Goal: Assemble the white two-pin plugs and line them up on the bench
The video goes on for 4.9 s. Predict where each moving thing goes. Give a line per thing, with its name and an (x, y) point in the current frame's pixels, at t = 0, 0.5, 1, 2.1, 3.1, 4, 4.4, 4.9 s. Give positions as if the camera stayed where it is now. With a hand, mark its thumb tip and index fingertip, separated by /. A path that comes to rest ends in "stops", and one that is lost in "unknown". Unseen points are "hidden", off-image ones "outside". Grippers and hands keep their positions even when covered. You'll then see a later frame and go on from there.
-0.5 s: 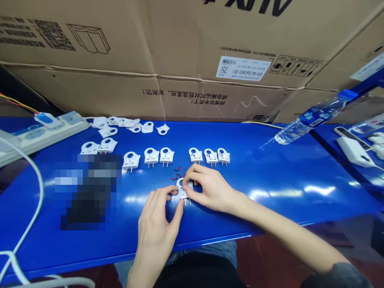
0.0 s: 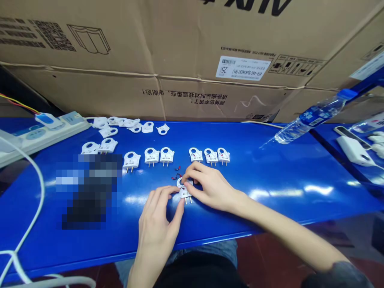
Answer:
white two-pin plug: (184, 189) (186, 189) (186, 185) (187, 163) (181, 154) stops
left hand: (182, 198)/(180, 191) (181, 198)/(179, 190) (180, 198)/(179, 190) (180, 196)/(175, 184) (180, 196)/(175, 184) (178, 196)/(173, 183) (178, 196)/(173, 183) (174, 195)/(165, 182)
right hand: (186, 184)/(182, 183) (189, 206)/(176, 172) (189, 202)/(175, 172) (188, 179)/(180, 153) (181, 167)/(176, 144) (167, 167)/(161, 142) (165, 170)/(160, 147) (170, 176)/(165, 146)

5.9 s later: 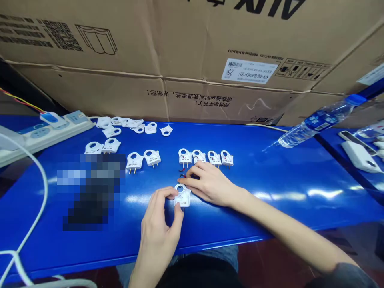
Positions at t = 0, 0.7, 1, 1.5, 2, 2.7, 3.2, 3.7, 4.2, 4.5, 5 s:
white two-pin plug: (182, 195) (183, 197) (181, 196) (177, 195) (168, 190) (182, 193) (182, 192) (185, 195) stops
left hand: (177, 201)/(177, 195) (185, 205)/(182, 199) (181, 206)/(180, 203) (178, 204)/(173, 211) (173, 200)/(166, 203) (183, 202)/(173, 192) (185, 200)/(176, 184) (186, 201)/(174, 184) stops
right hand: (186, 187)/(178, 181) (186, 185)/(178, 182) (185, 185)/(179, 183) (183, 189)/(178, 185) (181, 192)/(178, 188) (189, 186)/(187, 185) (183, 195)/(186, 190) (186, 187)/(180, 186) (185, 189)/(180, 188) (184, 193)/(181, 193) (185, 189)/(182, 189)

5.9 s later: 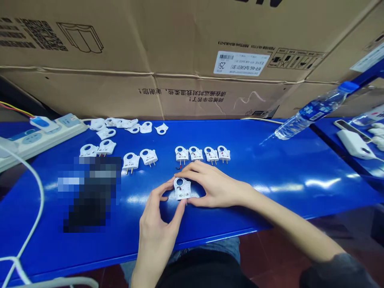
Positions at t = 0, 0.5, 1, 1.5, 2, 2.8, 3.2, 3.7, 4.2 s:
white two-pin plug: (182, 189) (182, 186) (182, 185) (174, 156) (165, 154) hidden hidden (165, 154) (165, 154)
white two-pin plug: (149, 157) (149, 157) (149, 157) (149, 157) (149, 157) (148, 157) (150, 157) (166, 172) (169, 189)
left hand: (184, 197)/(172, 182) (182, 196)/(174, 188) (181, 196)/(173, 188) (179, 196)/(171, 184) (180, 197)/(175, 187) (174, 197)/(168, 183) (171, 194)/(162, 182) (165, 195)/(153, 186) (167, 197)/(162, 185)
right hand: (187, 200)/(174, 178) (186, 197)/(175, 175) (186, 196)/(175, 173) (177, 167)/(170, 146) (168, 163)/(161, 146) (150, 165)/(139, 146) (151, 169)/(141, 146) (167, 189)/(159, 163) (177, 194)/(171, 172)

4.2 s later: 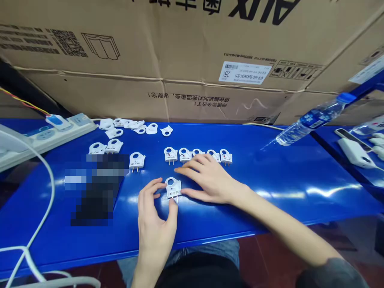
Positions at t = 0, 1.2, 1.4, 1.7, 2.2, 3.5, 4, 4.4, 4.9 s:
white two-pin plug: (173, 188) (182, 186) (181, 186) (181, 186) (181, 186) (182, 186) (182, 187) (182, 187) (173, 184)
left hand: (171, 196)/(166, 184) (181, 195)/(174, 186) (181, 194)/(174, 183) (181, 194)/(173, 183) (177, 193)/(172, 185) (172, 190)/(172, 190) (171, 192)/(170, 187) (178, 194)/(175, 190) (172, 196)/(174, 189)
right hand: (180, 193)/(176, 172) (182, 185)/(181, 179) (178, 189)/(180, 185) (177, 187)/(179, 184) (178, 185)/(178, 184) (181, 184)/(177, 184) (179, 186)/(177, 184) (184, 179)/(178, 178) (188, 172)/(182, 167)

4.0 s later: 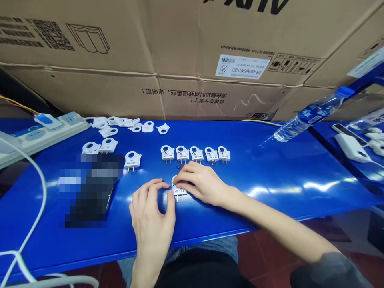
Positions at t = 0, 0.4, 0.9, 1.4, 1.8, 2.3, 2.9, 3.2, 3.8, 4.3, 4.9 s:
white two-pin plug: (179, 186) (179, 186) (170, 183) (153, 171) (151, 162) (150, 157) stops
white two-pin plug: (132, 159) (132, 159) (132, 159) (132, 159) (132, 159) (132, 159) (132, 159) (132, 159) (132, 159) (136, 165) (168, 188)
left hand: (168, 191)/(167, 186) (175, 193)/(172, 189) (169, 195)/(171, 188) (150, 184)/(154, 177) (146, 176)/(153, 165) (145, 169)/(152, 159) (148, 172)/(153, 158) (149, 172)/(153, 158) (152, 174)/(154, 157) (141, 176)/(136, 165) (170, 206)/(171, 189)
right hand: (176, 185)/(174, 183) (181, 177)/(175, 177) (185, 171)/(179, 166) (185, 173)/(181, 170) (184, 176)/(182, 174) (178, 187)/(179, 184) (178, 185)/(174, 184) (178, 186)/(175, 183) (177, 184)/(175, 182) (180, 179)/(175, 176) (187, 169)/(182, 169)

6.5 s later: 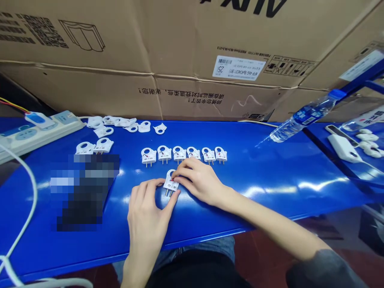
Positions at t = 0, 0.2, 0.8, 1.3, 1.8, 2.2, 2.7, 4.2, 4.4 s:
white two-pin plug: (172, 181) (173, 181) (173, 181) (160, 187) (127, 168) (130, 160) stops
left hand: (175, 188)/(165, 183) (176, 189)/(167, 183) (177, 188)/(165, 180) (158, 199)/(158, 192) (127, 177)/(126, 174) (127, 174)/(129, 165) (169, 202)/(160, 180) (164, 200)/(165, 178) (166, 202)/(166, 178)
right hand: (176, 178)/(173, 179) (176, 178)/(173, 179) (173, 179)/(173, 174) (189, 176)/(182, 174) (204, 196)/(198, 188) (203, 197)/(198, 188) (182, 212)/(189, 179) (184, 201)/(184, 173) (189, 197)/(188, 171)

